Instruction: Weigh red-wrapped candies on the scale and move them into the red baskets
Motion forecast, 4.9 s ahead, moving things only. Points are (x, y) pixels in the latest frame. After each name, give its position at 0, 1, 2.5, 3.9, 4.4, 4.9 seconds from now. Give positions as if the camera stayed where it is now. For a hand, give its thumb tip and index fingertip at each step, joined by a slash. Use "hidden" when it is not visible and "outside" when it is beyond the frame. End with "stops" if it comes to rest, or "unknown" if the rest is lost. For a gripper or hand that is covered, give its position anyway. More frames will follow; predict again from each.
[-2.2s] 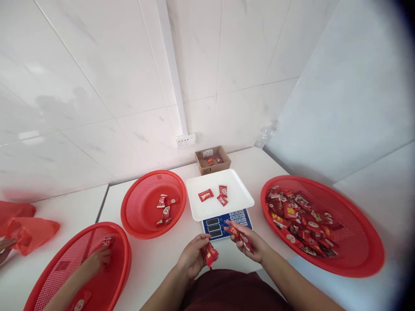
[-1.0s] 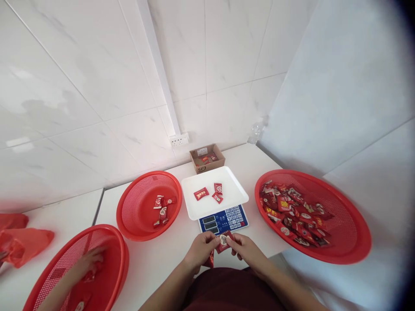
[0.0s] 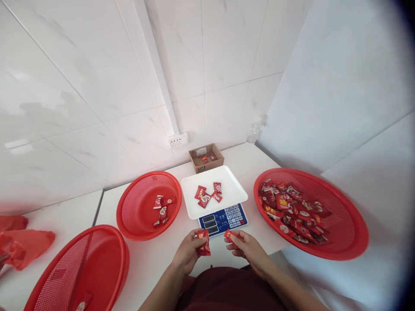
small orange-red candy: (228, 234) (208, 185) stops
bright red candy packet: (203, 243) (202, 242) (224, 254) (226, 247) (253, 216) (273, 213)
left hand: (208, 237)/(204, 231) (207, 238)/(204, 234) (225, 247)/(220, 259) (222, 237)/(221, 251) (217, 242)/(216, 249) (219, 243)/(216, 249)
right hand: (228, 233)/(228, 236) (215, 208)/(215, 203) (224, 243)/(223, 265) (225, 236)/(229, 255) (258, 214)/(255, 224) (271, 214)/(273, 208)

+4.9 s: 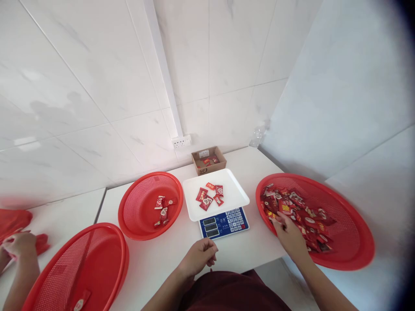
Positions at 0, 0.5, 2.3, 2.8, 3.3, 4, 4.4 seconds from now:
small red plastic basket: (151, 206) (151, 206) (110, 209) (130, 207) (151, 229) (147, 222) (147, 222)
bunch of red-wrapped candies: (162, 211) (162, 209) (69, 265) stops
left hand: (219, 246)/(216, 252) (168, 225)/(166, 220) (60, 227)/(56, 223) (120, 230)/(118, 227) (130, 229)/(132, 228) (196, 205)/(195, 202) (209, 205)/(206, 202)
right hand: (273, 219)/(275, 214) (269, 224)/(269, 221) unknown

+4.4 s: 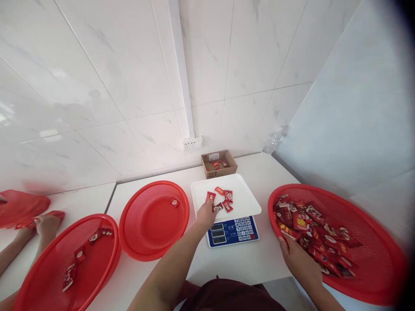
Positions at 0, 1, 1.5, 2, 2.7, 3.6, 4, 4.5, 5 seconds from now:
flat red candy packet: (210, 198) (213, 199) (200, 202) (171, 210) (171, 210) (171, 210) hidden hidden hidden
red candy with white print: (228, 195) (228, 195) (228, 195) (228, 195) (223, 205) hidden hidden hidden hidden
small red candy: (228, 206) (228, 206) (226, 205) (214, 220) (180, 212) (180, 212) hidden hidden hidden
dark red candy with round white logo: (217, 208) (174, 225) stops
small orange-red candy: (220, 191) (220, 191) (220, 191) (220, 191) (220, 191) (218, 197) (209, 228) (172, 208) (172, 208)
left hand: (217, 210)/(215, 206) (211, 204)/(215, 199) (185, 215)/(185, 211) (213, 213)/(211, 215) (212, 214)/(212, 214) (195, 224)/(197, 224) (209, 224)/(210, 224) (189, 218)/(191, 215) (223, 222)/(224, 218)
right hand: (281, 238)/(282, 235) (267, 227)/(264, 216) (228, 211)/(225, 204) (217, 219)/(213, 215) (228, 210)/(224, 211) (221, 201)/(216, 203) (217, 233)/(214, 229) (307, 235)/(303, 226) (295, 228)/(293, 212)

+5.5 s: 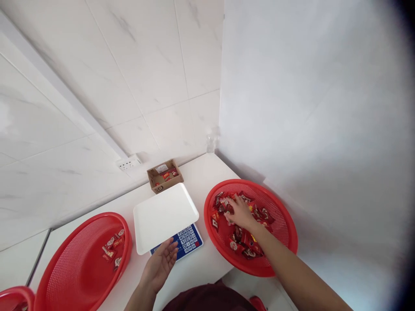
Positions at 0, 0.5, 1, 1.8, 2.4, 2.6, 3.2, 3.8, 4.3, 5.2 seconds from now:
brown patterned candy packet: hidden hidden hidden (144, 262) (145, 232) (139, 222) stops
long pink and white candy packet: hidden hidden (237, 216) (163, 272) (180, 255) (175, 265) (149, 263) (141, 258) (130, 268) (133, 269)
small dark maroon candy: hidden hidden hidden hidden hidden hidden (170, 261) (161, 268) (165, 216) (165, 216)
small orange-red candy: hidden hidden hidden (176, 239) (172, 245) (171, 247) (167, 253) (167, 241) (166, 233) (171, 217)
red candy packet with white label: hidden hidden (236, 205) (167, 248) (187, 240) (181, 246) (164, 257) (144, 270) (137, 274) (141, 281)
left hand: (171, 241)/(172, 239) (164, 251)/(164, 248) (162, 248)/(163, 247) (158, 261)/(163, 252) (145, 234)/(147, 229) (149, 242)/(156, 237) (147, 274)/(153, 265) (144, 260)/(150, 259) (136, 264)/(137, 268) (137, 274)/(142, 273)
right hand: (227, 212)/(227, 198) (220, 216)/(216, 204) (234, 196)/(239, 194) (166, 238)/(176, 230) (185, 230)/(192, 227) (178, 237)/(187, 232) (155, 252)/(169, 239) (144, 256)/(151, 252) (162, 220)/(167, 217) (133, 293)/(138, 289)

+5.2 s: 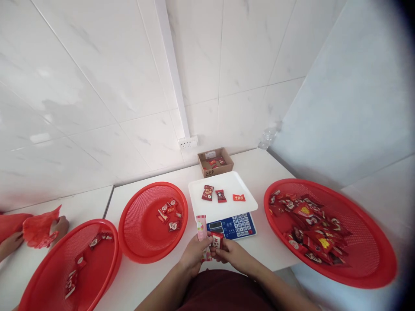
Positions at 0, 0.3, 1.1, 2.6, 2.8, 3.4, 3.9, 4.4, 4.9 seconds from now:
long pink and white candy packet: (202, 232) (205, 224) (207, 207) (207, 207) (207, 207) (207, 207) (213, 199) (217, 199) (217, 199)
small dark maroon candy: (220, 196) (220, 196) (220, 196) (220, 196) (220, 196) (221, 195) (227, 190) stops
red candy packet with white label: (216, 243) (231, 235) (227, 244) (211, 241) (207, 240) (203, 244) (202, 242) (220, 248) (226, 257)
red and white candy packet: hidden hidden hidden (258, 207) (248, 207) (223, 206) (228, 204) (233, 202) (233, 202)
left hand: (215, 236)/(214, 237) (209, 226)/(209, 223) (235, 245)/(237, 252) (216, 236)/(215, 238) (213, 241)/(212, 239) (209, 243)/(208, 241) (208, 241)/(206, 238) (226, 254)/(224, 247) (228, 252)/(221, 251)
right hand: (212, 250)/(211, 248) (224, 238)/(224, 241) (225, 251)/(223, 259) (263, 205)/(259, 200) unknown

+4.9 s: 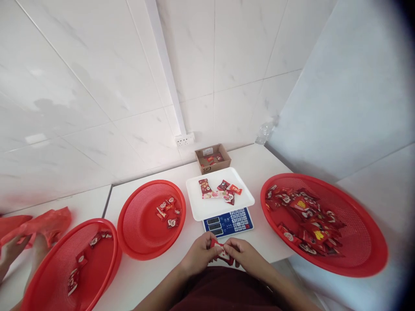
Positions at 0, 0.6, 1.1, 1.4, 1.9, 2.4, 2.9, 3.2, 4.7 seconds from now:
brown patterned candy packet: (205, 186) (205, 186) (205, 186) (205, 186) (205, 186) (205, 186) (205, 186) (205, 186) (215, 227)
long pink and white candy packet: (213, 195) (213, 195) (213, 195) (213, 195) (213, 195) (213, 195) (220, 195) (220, 201) (216, 200)
red candy packet with white label: (222, 252) (221, 252) (222, 251) (221, 251) (222, 251) (227, 242) (270, 219) stops
left hand: (224, 247)/(218, 246) (223, 248)/(217, 247) (223, 246)/(219, 249) (222, 247)/(219, 248) (221, 244)/(219, 250) (224, 234)/(223, 237) (221, 210)/(219, 197) (218, 208)/(218, 202) (206, 220)/(206, 215)
right hand: (222, 245)/(226, 255) (220, 247)/(225, 256) (221, 246)/(226, 254) (220, 247)/(223, 254) (220, 244)/(225, 258) (226, 237)/(228, 248) (271, 221)/(270, 223) stops

